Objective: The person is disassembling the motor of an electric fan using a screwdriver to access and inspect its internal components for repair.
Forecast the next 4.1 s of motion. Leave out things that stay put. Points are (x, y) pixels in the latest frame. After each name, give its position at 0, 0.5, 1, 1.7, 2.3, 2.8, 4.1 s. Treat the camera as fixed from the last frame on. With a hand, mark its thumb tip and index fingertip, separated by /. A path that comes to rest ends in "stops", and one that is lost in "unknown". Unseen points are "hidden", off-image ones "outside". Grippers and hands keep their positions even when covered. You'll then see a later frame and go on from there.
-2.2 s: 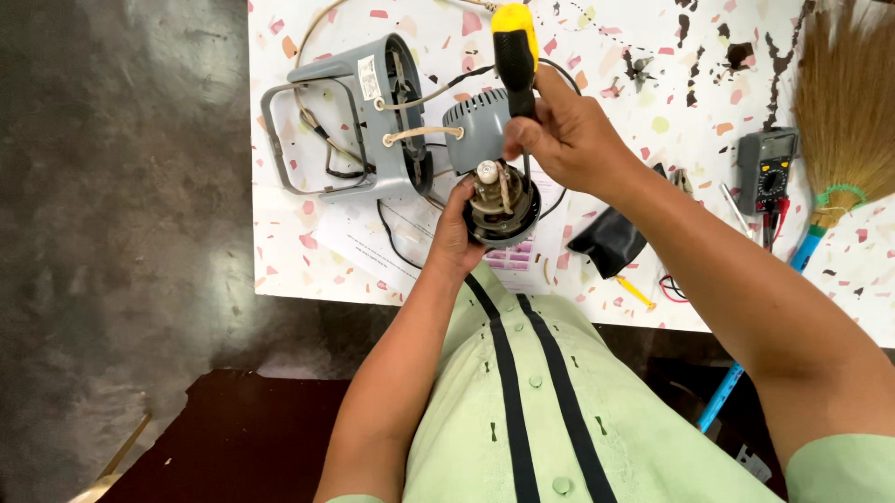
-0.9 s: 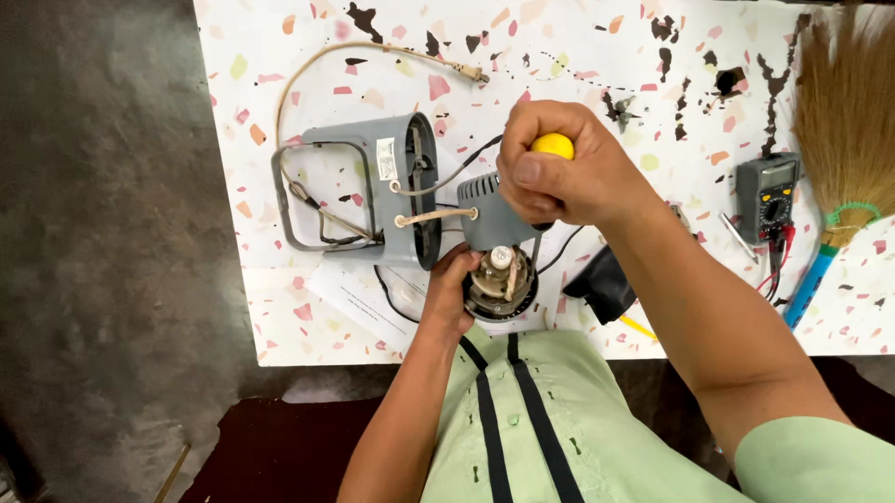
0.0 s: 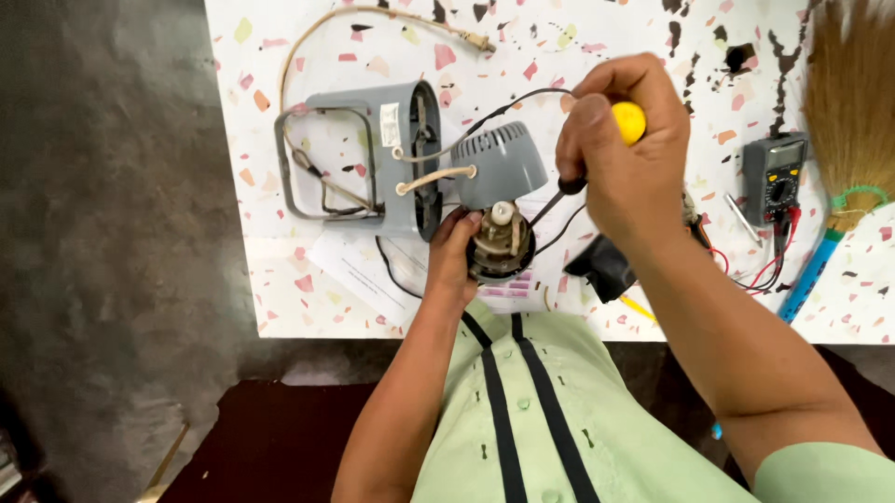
yellow and black screwdriver: (585, 170) (575, 182) (572, 186) (543, 167) (495, 163) (489, 151) (551, 122)
left hand: (477, 216)/(480, 212) (480, 229)/(480, 226) (483, 230)/(480, 226) (447, 220)/(479, 211) (459, 217)/(480, 220) (468, 228)/(487, 219) (451, 228)/(472, 211)
right hand: (584, 97)/(586, 99) (573, 129)/(556, 139) (549, 136)/(548, 145) (585, 42)/(560, 73) (485, 70)/(474, 92) (495, 75)/(480, 136) outside/(568, 30)

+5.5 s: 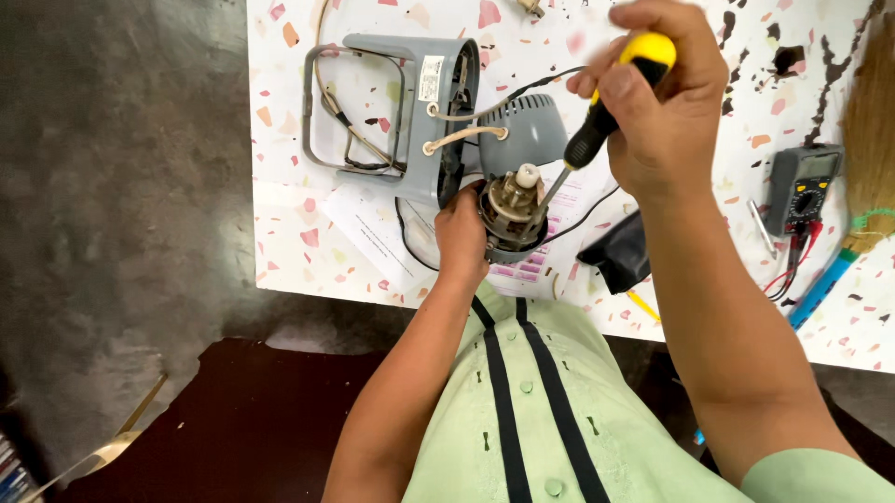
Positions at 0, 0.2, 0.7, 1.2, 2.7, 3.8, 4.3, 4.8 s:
yellow and black screwdriver: (597, 126) (613, 112) (620, 101) (623, 105) (665, 173) (677, 147) stops
fan motor with gray front housing: (513, 215) (517, 214) (519, 213) (521, 218) (503, 212) (498, 243) stops
left hand: (471, 192)/(491, 178) (481, 183)/(498, 186) (481, 180)/(492, 182) (488, 185)/(502, 182) (471, 188)/(504, 185) (454, 212)/(516, 235) (458, 213)/(523, 245) (459, 212)/(526, 252)
right hand: (615, 68)/(617, 25) (649, 12)/(635, 7) (663, 1)/(653, 15) (668, 30)/(611, 73) (617, 145)/(610, 123) (742, 73)/(703, 82) (732, 83)/(695, 94) (729, 79)/(697, 88)

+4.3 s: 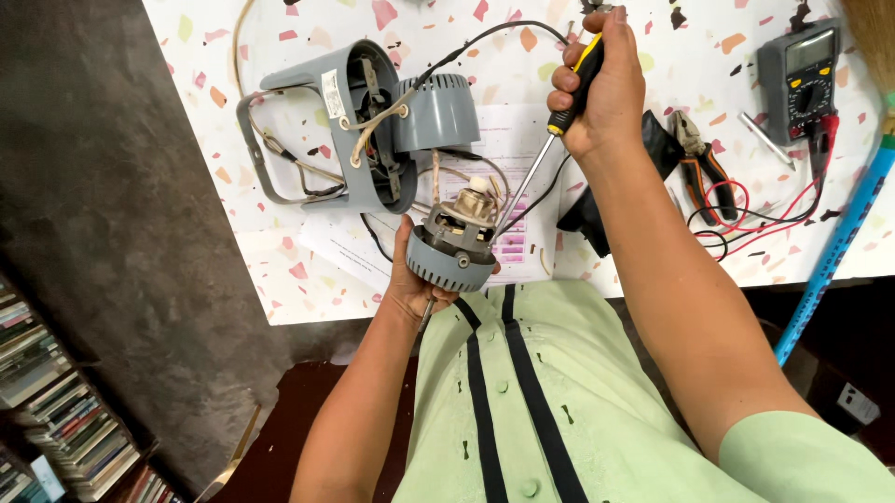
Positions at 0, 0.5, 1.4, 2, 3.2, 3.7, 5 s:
yellow and black screwdriver: (571, 103) (570, 99) (569, 96) (571, 89) (616, 163) (609, 171) (609, 171)
fan motor with gray front housing: (456, 243) (457, 241) (473, 251) (483, 259) (483, 204) (489, 182) (472, 170)
left hand: (404, 219)/(485, 232) (404, 218)/(486, 238) (425, 234)/(480, 222) (439, 242)/(488, 226) (444, 209)/(479, 197) (457, 195)/(489, 192) (436, 181)/(484, 178)
right hand: (620, 7)/(592, 30) (615, 4)/(591, 23) (581, 16)/(589, 34) (590, 2)/(593, 33) (582, 159)/(581, 128) (520, 263)/(539, 245) (562, 208)/(575, 238)

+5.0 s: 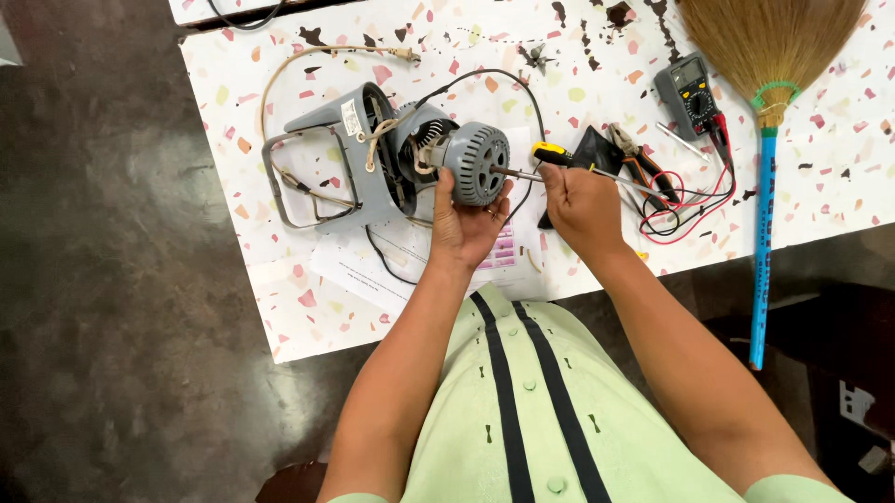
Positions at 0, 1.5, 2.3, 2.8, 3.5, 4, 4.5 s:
fan motor with gray front housing: (468, 162) (442, 160) (460, 183) (478, 198) (466, 204) (459, 198) (459, 198)
gray vented rear motor cover: (421, 140) (421, 140) (421, 140) (421, 140) (429, 151) (433, 125) (412, 110)
left hand: (442, 169)/(478, 173) (417, 165)/(445, 169) (466, 187)/(454, 181) (486, 211)/(466, 189) (485, 220)/(433, 192) (404, 157)/(401, 129) (388, 142)/(376, 155)
right hand: (546, 166)/(560, 198) (517, 162)/(513, 148) (474, 223)/(506, 159) (490, 130)/(483, 134) (426, 151)/(430, 123) (429, 149)/(427, 93) (414, 150)/(407, 60)

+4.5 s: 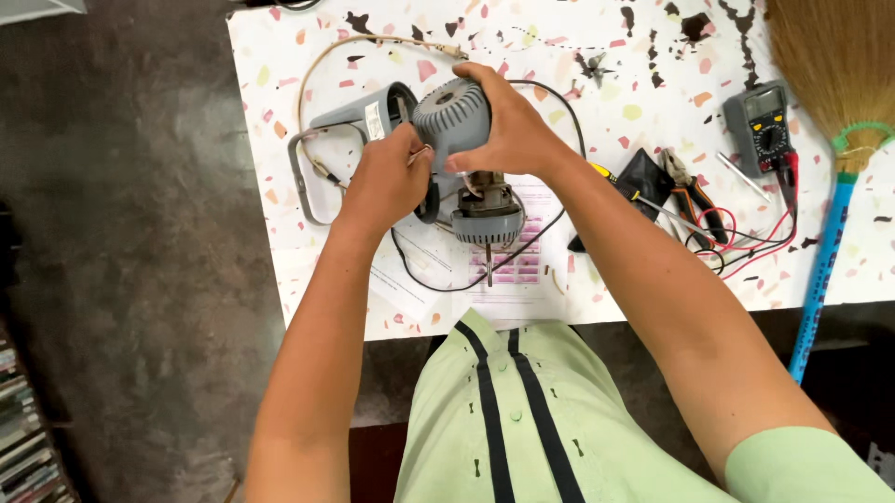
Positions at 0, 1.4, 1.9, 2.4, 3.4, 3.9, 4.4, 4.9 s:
fan motor with gray front housing: (487, 212) (487, 212) (493, 200) (533, 185) (536, 177) (543, 186) (539, 191) (526, 171)
gray vented rear motor cover: (453, 122) (492, 150) (494, 129) (497, 134) (442, 137) (471, 192) (492, 177) (526, 136)
left hand: (424, 153)/(411, 165) (445, 150)/(421, 165) (436, 144)/(435, 159) (428, 150)/(429, 158) (433, 151)/(411, 171) (447, 162)/(417, 171) (430, 167)/(424, 188) (437, 138)/(412, 160)
right hand: (449, 166)/(455, 69) (519, 152)/(566, 99) (474, 204)/(523, 202) (523, 208)/(555, 170) (526, 221)/(573, 142) (552, 242)/(566, 137) (537, 242)/(563, 151) (512, 225)/(552, 132)

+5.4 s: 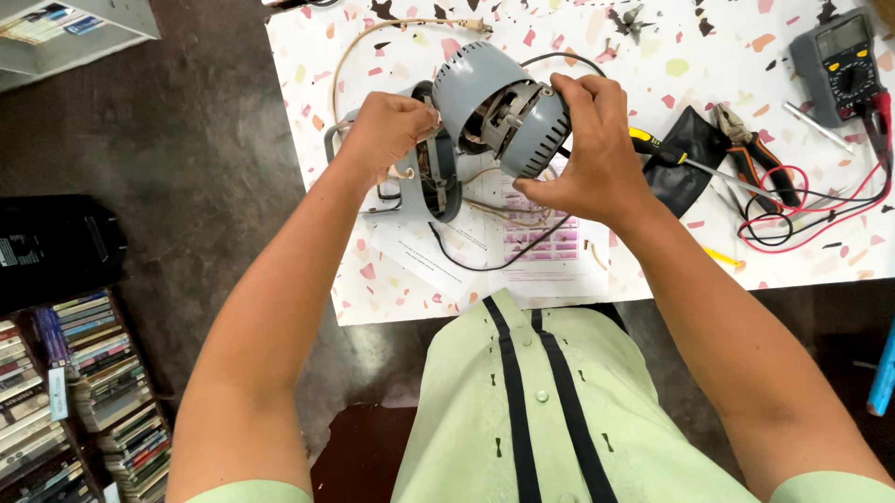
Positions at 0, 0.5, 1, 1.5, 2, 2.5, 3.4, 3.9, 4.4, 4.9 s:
fan motor with gray front housing: (526, 127) (515, 111) (522, 117) (515, 115) (515, 124) (514, 121) (515, 156) (499, 163) (487, 149) (484, 149)
gray vented rear motor cover: (478, 92) (471, 82) (469, 112) (465, 119) (467, 125) (465, 116) (466, 147) (455, 149) (448, 129) (441, 125)
left hand: (433, 116)/(414, 140) (430, 109)/(426, 134) (428, 145)/(418, 131) (429, 144)/(422, 139) (449, 128)/(427, 152) (445, 138)/(444, 157) (448, 129)/(422, 155) (432, 117)/(418, 139) (402, 129)/(413, 137) (407, 138)/(414, 144)
right hand: (520, 184)/(554, 80) (501, 157)/(547, 66) (525, 146)/(527, 78) (516, 152)/(518, 68) (526, 155)/(520, 77) (521, 168)/(532, 76) (535, 161)/(532, 125) (513, 170)/(528, 135) (482, 198)/(516, 106) (476, 197)/(514, 104)

